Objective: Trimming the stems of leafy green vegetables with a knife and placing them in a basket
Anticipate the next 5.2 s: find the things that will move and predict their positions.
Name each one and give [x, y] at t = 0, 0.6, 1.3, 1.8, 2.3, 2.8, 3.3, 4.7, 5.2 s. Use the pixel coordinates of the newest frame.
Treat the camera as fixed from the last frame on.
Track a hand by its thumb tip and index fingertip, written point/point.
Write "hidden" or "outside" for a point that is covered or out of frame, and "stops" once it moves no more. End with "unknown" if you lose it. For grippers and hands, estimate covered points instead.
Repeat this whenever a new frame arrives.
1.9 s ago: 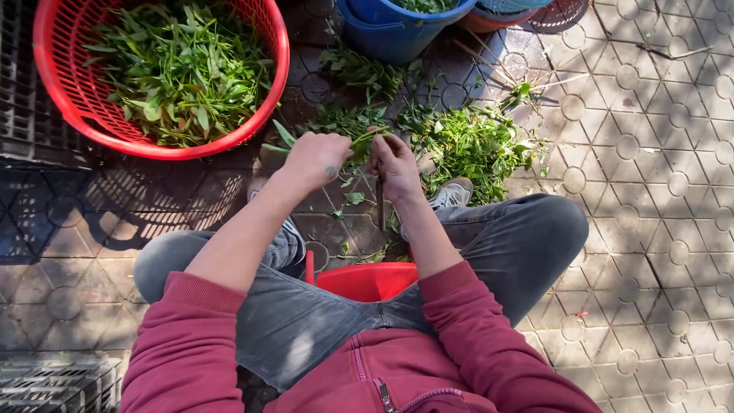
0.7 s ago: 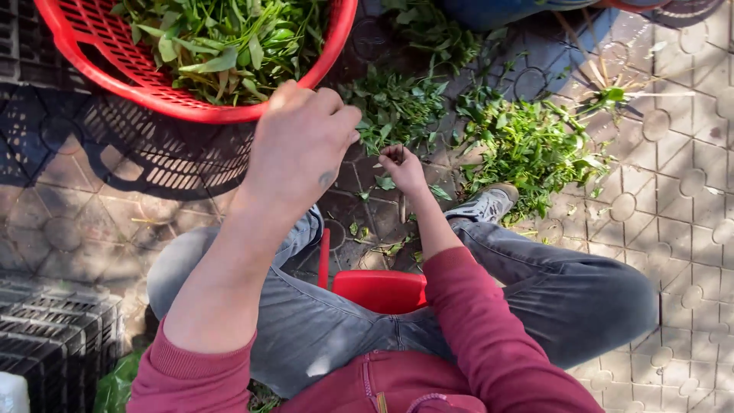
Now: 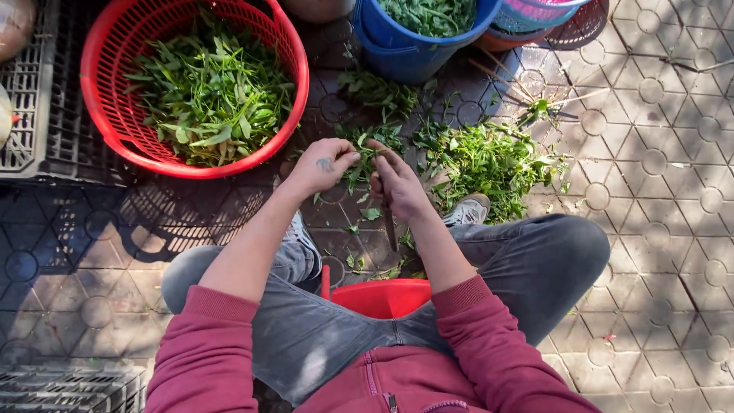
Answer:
dark-handled knife: [387, 209] [406, 212] [396, 202] [415, 190] [390, 210] [427, 201] [420, 211] [423, 208] [395, 214]
leafy green sprig: hidden hidden hidden [361, 163] [357, 165] [259, 100] hidden hidden hidden
left hand: [359, 155]/[357, 161] [231, 95]/[204, 69] [260, 93]/[248, 66] [345, 176]/[339, 166] [347, 171]/[343, 184] [272, 114]/[265, 96] [306, 135]/[298, 107] [234, 95]/[196, 60] [370, 234]/[377, 200]
right hand: [377, 158]/[371, 142] [418, 168]/[417, 173] [375, 175]/[377, 179] [403, 148]/[399, 157] [376, 152]/[374, 149] [467, 163]/[453, 175] [427, 176]/[428, 185] [426, 179]/[428, 180] [390, 191]/[400, 189]

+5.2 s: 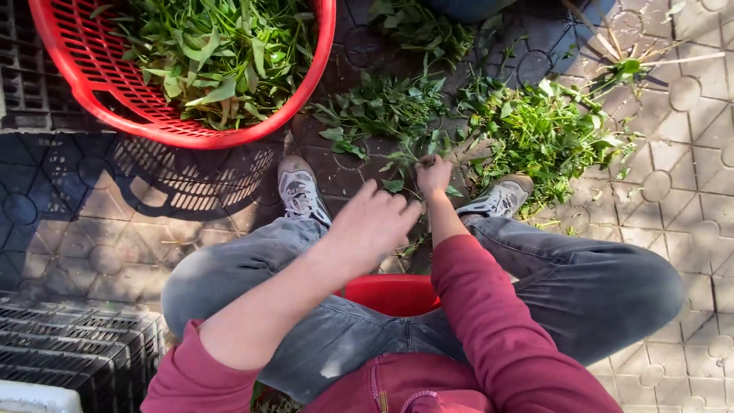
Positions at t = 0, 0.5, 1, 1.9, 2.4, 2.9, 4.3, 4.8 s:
dark-handled knife: [424, 189] [441, 195] [416, 208] [387, 161] [404, 157] [422, 217] [446, 186] [424, 205]
bunch of leafy greens: [381, 110] [381, 110] [381, 110] [381, 110] [392, 103] [391, 128] stops
leafy green sprig: [407, 161] [408, 142] [394, 141] hidden hidden hidden hidden hidden
left hand: [403, 243]/[416, 205] [387, 149]/[378, 145] [390, 164]/[385, 167] [324, 176]/[312, 117] [342, 166]/[338, 112] [332, 200]/[332, 155] [372, 156]/[368, 153] [382, 146]/[382, 149]
right hand: [423, 162]/[434, 160] [431, 150]/[437, 129] [440, 137]/[432, 129] [411, 125]/[410, 134] [402, 124]/[411, 128] [415, 179]/[417, 178] [441, 137]/[437, 135] [430, 141]/[419, 127]

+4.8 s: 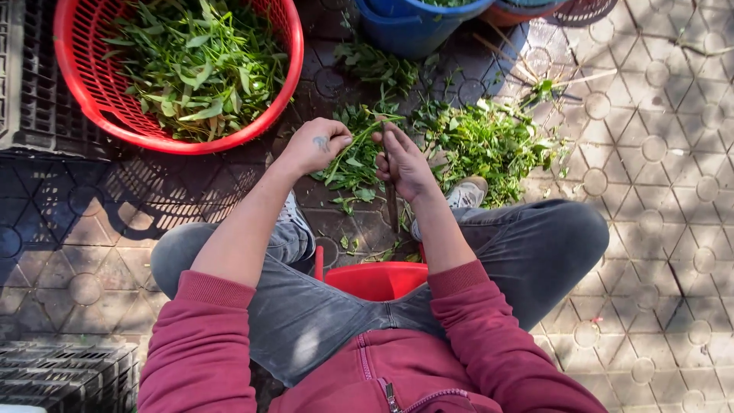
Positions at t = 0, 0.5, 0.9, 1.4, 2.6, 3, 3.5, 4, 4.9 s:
dark-handled knife: [390, 187] [400, 189] [386, 232] [411, 169] [400, 203] [399, 168] [389, 196] [407, 198] [406, 170]
leafy green sprig: [356, 138] [284, 118] hidden hidden hidden hidden hidden hidden hidden
leafy green sprig: hidden hidden [357, 198] [365, 137] hidden hidden hidden hidden hidden
left hand: [349, 139]/[350, 143] [267, 97]/[267, 112] [270, 94]/[254, 70] [357, 142]/[354, 137] [262, 87]/[239, 53] [353, 130]/[346, 128] [358, 138]/[360, 140] [215, 73]/[182, 61] [348, 141]/[340, 141]
right hand: [387, 129]/[378, 123] [428, 145]/[414, 145] [371, 197]/[375, 199] [391, 138]/[394, 134] [387, 170]/[389, 170] [380, 136]/[382, 139] [378, 131]/[370, 125] [408, 163]/[407, 168] [384, 148]/[386, 143]

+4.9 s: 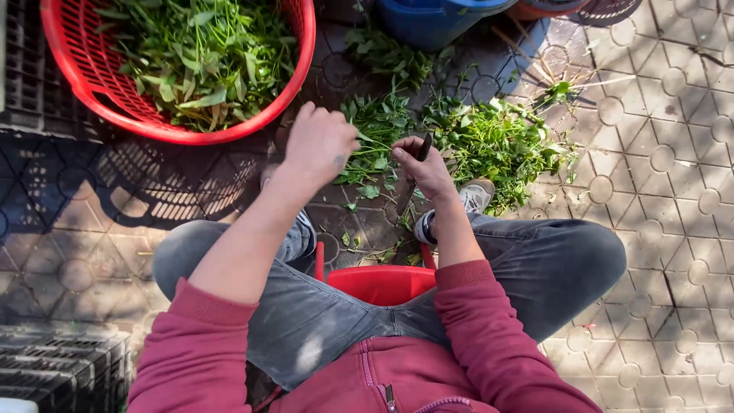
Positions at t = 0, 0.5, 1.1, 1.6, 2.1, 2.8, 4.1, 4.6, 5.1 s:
dark-handled knife: [414, 174] [401, 193] [400, 204] [391, 173] [446, 146] [403, 190] [397, 184] [431, 167] [406, 187]
leafy green sprig: [369, 142] [371, 122] hidden hidden hidden hidden hidden hidden hidden
leafy green sprig: hidden hidden hidden [353, 170] [374, 135] [373, 117] hidden hidden hidden
leafy green sprig: hidden hidden hidden hidden hidden hidden [357, 158] [395, 144] [388, 157]
left hand: [355, 141]/[347, 140] [361, 136]/[351, 138] [243, 66]/[201, 31] [307, 99]/[302, 84] [359, 143]/[350, 137] [361, 124]/[356, 126] [304, 77]/[294, 55] [393, 151]/[389, 138] [383, 148]/[373, 161]
right hand: [392, 149]/[394, 144] [400, 132]/[397, 128] [387, 167]/[386, 164] [375, 167]/[377, 162] [419, 135]/[423, 127] [397, 128]/[398, 120] [377, 168]/[379, 170] [403, 141]/[404, 144] [414, 122]/[410, 121]

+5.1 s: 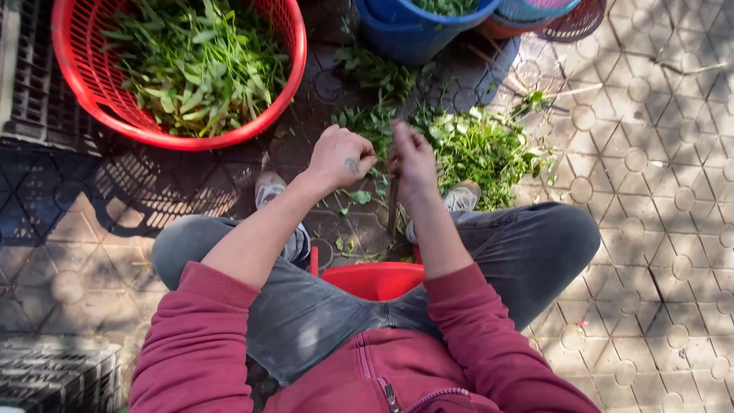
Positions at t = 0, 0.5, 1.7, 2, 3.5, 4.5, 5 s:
dark-handled knife: [395, 192] [388, 216] [387, 198] [400, 191] [408, 176] [398, 174] [396, 183]
leafy green sprig: hidden hidden [365, 137] [384, 145] hidden hidden hidden
leafy green sprig: hidden hidden hidden hidden [385, 131] [370, 130] [379, 126]
left hand: [372, 155]/[363, 167] [249, 64]/[221, 48] [352, 143]/[351, 148] [374, 152]/[374, 158] [380, 141]/[383, 122] [361, 136]/[353, 130] [369, 137]/[363, 141]
right hand: [400, 129]/[396, 130] [376, 180]/[376, 179] [375, 138]/[377, 133] [423, 120]/[416, 134] [400, 131]/[396, 138] [409, 121]/[391, 121] [401, 120]/[393, 116]

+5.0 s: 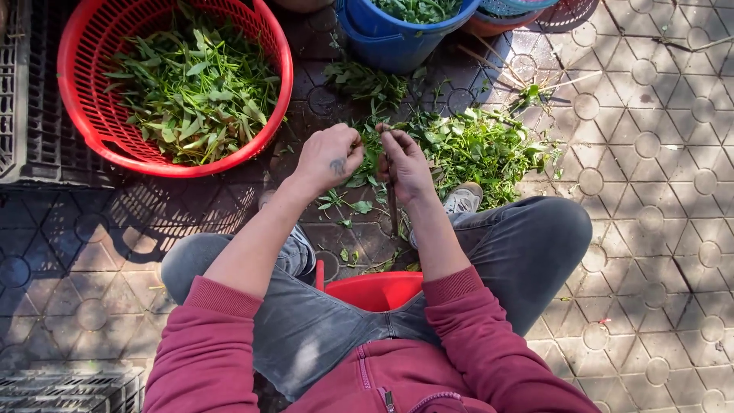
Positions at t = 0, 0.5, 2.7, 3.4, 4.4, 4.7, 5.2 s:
dark-handled knife: [390, 193] [405, 203] hidden [400, 164] [417, 187] [400, 185] [415, 181]
left hand: [360, 149]/[354, 153] [194, 104]/[150, 75] unknown
right hand: [389, 130]/[382, 126] [422, 159]/[415, 168] [401, 141]/[404, 144] [394, 157]/[395, 157] [426, 149]/[427, 152] [391, 149]/[395, 153] [405, 154]/[409, 147]

